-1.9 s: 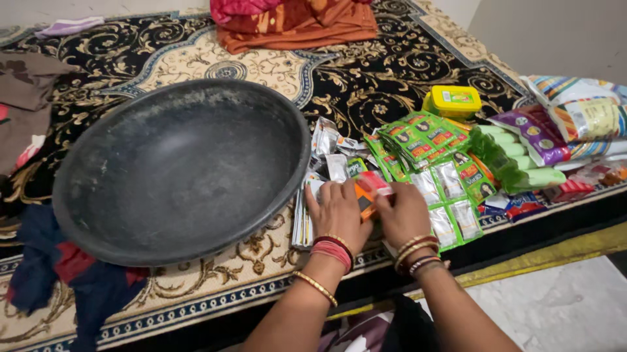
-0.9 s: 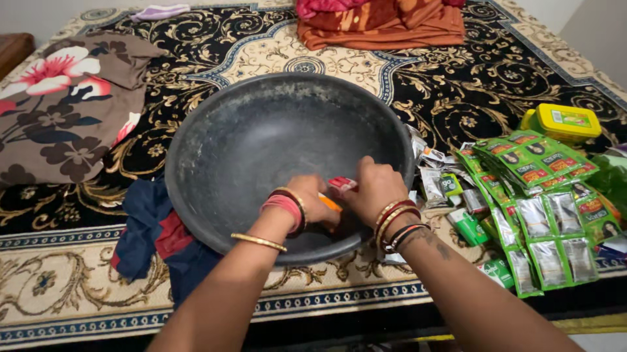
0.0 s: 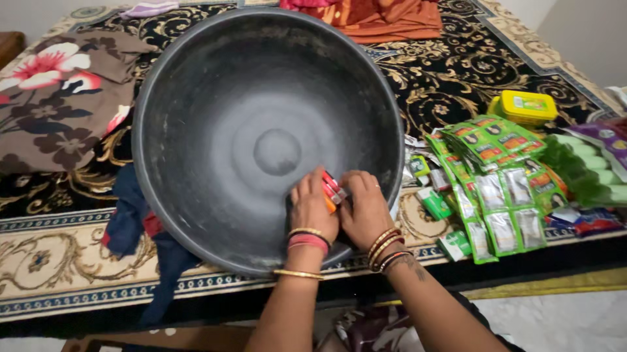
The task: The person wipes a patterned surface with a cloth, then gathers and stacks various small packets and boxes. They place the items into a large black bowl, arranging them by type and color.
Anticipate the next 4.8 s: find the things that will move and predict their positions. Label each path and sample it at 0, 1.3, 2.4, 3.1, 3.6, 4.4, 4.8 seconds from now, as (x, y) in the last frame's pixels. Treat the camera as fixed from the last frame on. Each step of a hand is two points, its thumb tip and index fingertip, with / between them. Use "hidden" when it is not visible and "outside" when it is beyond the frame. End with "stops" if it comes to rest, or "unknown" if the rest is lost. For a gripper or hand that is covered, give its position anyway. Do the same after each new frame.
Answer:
large black bowl: (267, 142) (254, 154) stops
orange soap pack: (329, 203) (319, 185) stops
red soap pack: (333, 188) (327, 169) stops
green sachet strips: (495, 181) (485, 165) (408, 103) (398, 113) stops
red and white soap bar: (439, 179) (439, 179) (439, 179) (439, 147) (384, 108) (327, 158) (336, 165)
green and white soap bar: (434, 203) (434, 203) (434, 203) (434, 203) hidden hidden (331, 150)
left hand: (336, 205)/(321, 164) (480, 161)/(438, 154) (424, 98)/(413, 72) (448, 164)/(429, 131) (392, 129)/(373, 96) (327, 166)/(317, 140) (327, 158)/(321, 142)
right hand: (347, 200)/(343, 182) (492, 169)/(545, 128) (456, 134)/(459, 122) (468, 173)/(470, 147) (416, 194)/(424, 174) (330, 158)/(334, 151) (337, 143)/(333, 137)

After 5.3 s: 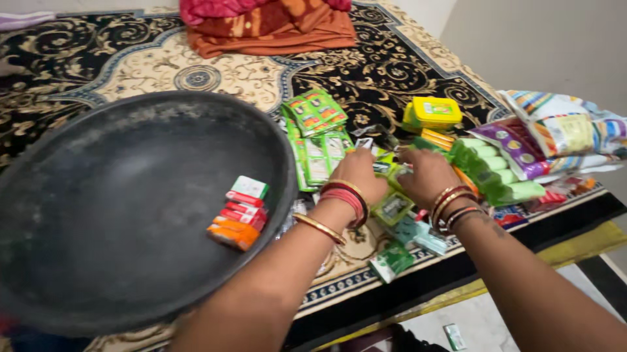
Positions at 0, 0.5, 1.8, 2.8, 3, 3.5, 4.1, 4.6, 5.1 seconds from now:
large black bowl: (139, 210) (139, 210) (139, 210) (173, 207) (193, 201) (196, 201) (185, 202) (178, 207) (145, 203)
stack of lime green soap bars: (392, 196) (408, 178) (309, 124) (254, 170) (256, 189) (249, 226) (258, 228) (251, 234) (241, 218)
left hand: (378, 177)/(369, 161) (405, 214)/(377, 177) (287, 115)/(313, 110) (259, 205)/(271, 190) (250, 209)/(261, 204) (260, 234)/(248, 192) (268, 244)/(264, 210) (259, 221)/(238, 186) (374, 183)/(377, 161)
right hand: (400, 176)/(400, 160) (411, 190)/(419, 165) (302, 147)/(315, 118) (266, 190)/(271, 161) (267, 208)/(276, 178) (264, 235)/(272, 229) (281, 230)/(285, 229) (291, 218)/(295, 190) (385, 185)/(390, 167)

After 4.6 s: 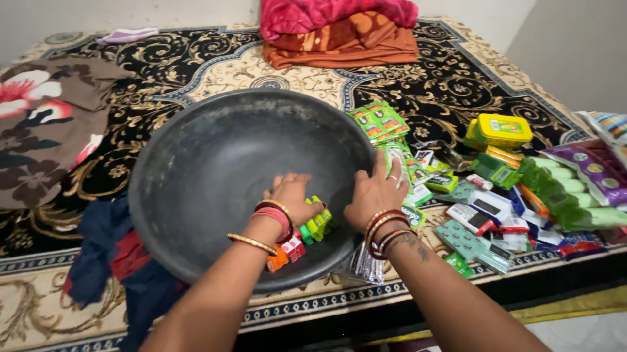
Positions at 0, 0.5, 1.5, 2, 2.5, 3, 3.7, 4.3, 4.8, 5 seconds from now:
large black bowl: (255, 189) (242, 180) stops
stack of lime green soap bars: (317, 217) (314, 202) stops
red and white soap bar: (470, 219) (469, 207) (466, 182) (451, 170) (437, 160) (434, 174) (433, 183) (393, 177) (394, 191) (392, 200)
lime green Margo soap bars: (440, 183) (440, 183) (440, 183) (440, 183) (439, 171) (438, 161) (434, 177) (401, 175) (411, 182) (399, 187)
left hand: (326, 206)/(308, 175) (437, 180)/(442, 161) (475, 196)/(452, 165) (412, 231)/(415, 193) (446, 173)/(427, 152) (429, 187)/(435, 152) (438, 193)/(427, 168) (376, 152)/(396, 153) (374, 172)/(388, 167) (377, 180)/(392, 178)
right hand: (355, 207)/(359, 183) (446, 186)/(452, 169) (494, 217)/(501, 184) (492, 217)/(498, 186) (448, 188)/(460, 164) (441, 189)/(453, 166) (441, 193)/(453, 166) (427, 195)/(438, 169) (429, 177)/(437, 173) (414, 175)/(415, 171)

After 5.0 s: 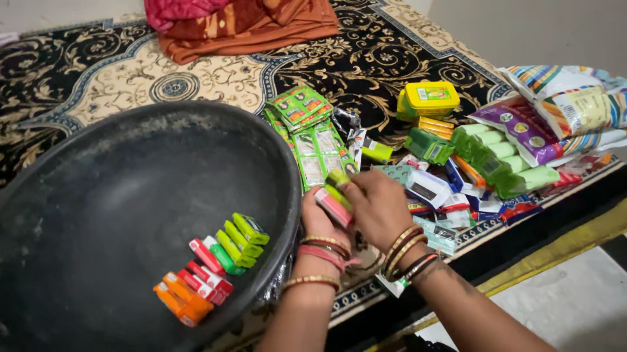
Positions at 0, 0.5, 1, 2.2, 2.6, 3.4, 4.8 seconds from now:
red and white soap bar: (333, 207) (325, 203) (332, 203) (346, 206) (353, 208) (196, 197) (80, 295)
lime green Margo soap bars: (338, 192) (331, 188) (340, 188) (357, 185) (364, 187) (218, 179) (103, 300)
dark green soap multipack: (428, 147) (428, 147) (428, 147) (407, 139) (388, 142) (242, 152) hidden
left hand: (315, 186)/(331, 180) (295, 179)/(320, 169) (306, 177)/(332, 171) (318, 171)/(343, 161) (326, 169)/(353, 159) (168, 142)/(222, 146) (148, 262)/(141, 278)
right hand: (347, 183)/(348, 176) (363, 150)/(370, 130) (357, 148)/(364, 133) (407, 154)/(421, 129) (390, 163)/(406, 138) (252, 181)/(251, 146) (147, 325)/(157, 283)

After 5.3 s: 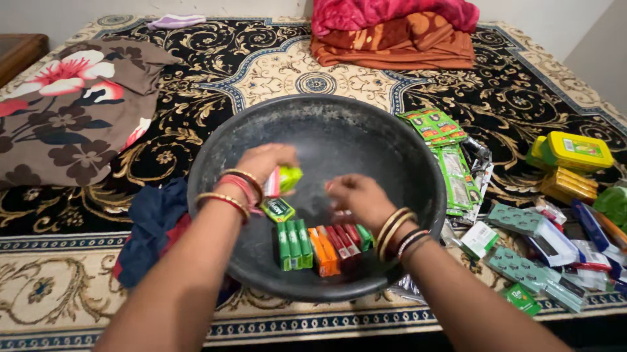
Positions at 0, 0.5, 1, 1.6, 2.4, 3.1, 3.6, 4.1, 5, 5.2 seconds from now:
large black bowl: (316, 196) (316, 196) (316, 196) (310, 194) (297, 197) (272, 182) stops
red and white soap bar: (273, 182) (377, 177) (374, 189) (370, 203) stops
lime green Margo soap bars: (289, 178) (384, 175) (374, 189) (377, 193) (394, 194) (387, 191) (382, 189) stops
yellow plastic tub: (579, 152) (579, 152) (579, 152) (579, 152) (579, 152) (579, 152) (579, 152) (579, 152) (561, 128) (533, 138)
yellow plastic tub: (541, 154) (541, 154) (541, 154) (541, 154) (541, 154) (541, 154) (541, 154) (541, 152) (542, 150) (517, 162)
left hand: (295, 160)/(295, 156) (371, 153)/(365, 174) (370, 192)/(366, 180) (295, 202)/(277, 176) (404, 206)/(387, 169) (410, 192)/(391, 161) (550, 186)/(557, 162) (560, 156)/(575, 110) (525, 152)/(535, 116) (498, 162)/(507, 126)
right hand: (323, 186)/(325, 188) (382, 186)/(402, 171) (381, 201)/(392, 193) (411, 199)/(400, 179) (422, 206)/(441, 184) (435, 200)/(445, 191) (548, 226)/(574, 200) (557, 228)/(568, 201) stops

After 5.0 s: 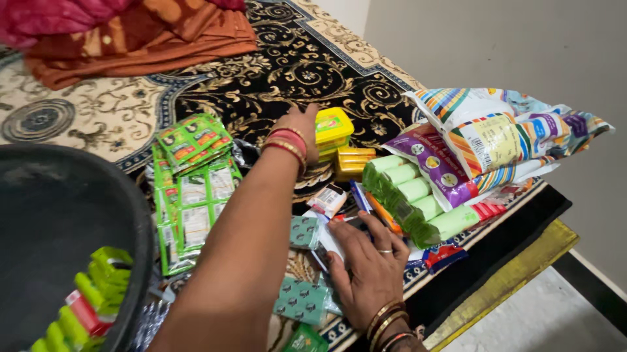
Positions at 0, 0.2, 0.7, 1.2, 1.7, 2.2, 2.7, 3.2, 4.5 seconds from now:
large black bowl: (39, 259) (39, 259) (39, 259) (39, 259) (39, 259) (39, 259) (39, 259) (39, 259) (58, 295)
yellow plastic tub: (328, 126) (299, 147) (234, 169) (36, 241) (99, 255) (63, 268) stops
yellow plastic tub: (331, 148) (306, 171) (297, 188) (297, 188) (297, 188) (301, 177) (300, 164) (171, 169) (57, 317)
left hand: (314, 155)/(312, 112) (287, 178)/(284, 133) (255, 203)/(218, 149) (93, 258)/(23, 237) (103, 224)/(86, 206) (291, 197)/(279, 160) (294, 191)/(291, 146) (165, 215)/(142, 147) (43, 250)/(68, 258)
right hand: (333, 255)/(333, 224) (331, 255)/(331, 225) (339, 256)/(342, 233) (104, 320)/(133, 246) (118, 308)/(145, 246) (303, 262)/(314, 208) (300, 260)/(314, 211) (230, 255)/(265, 203) (151, 291)/(193, 241)

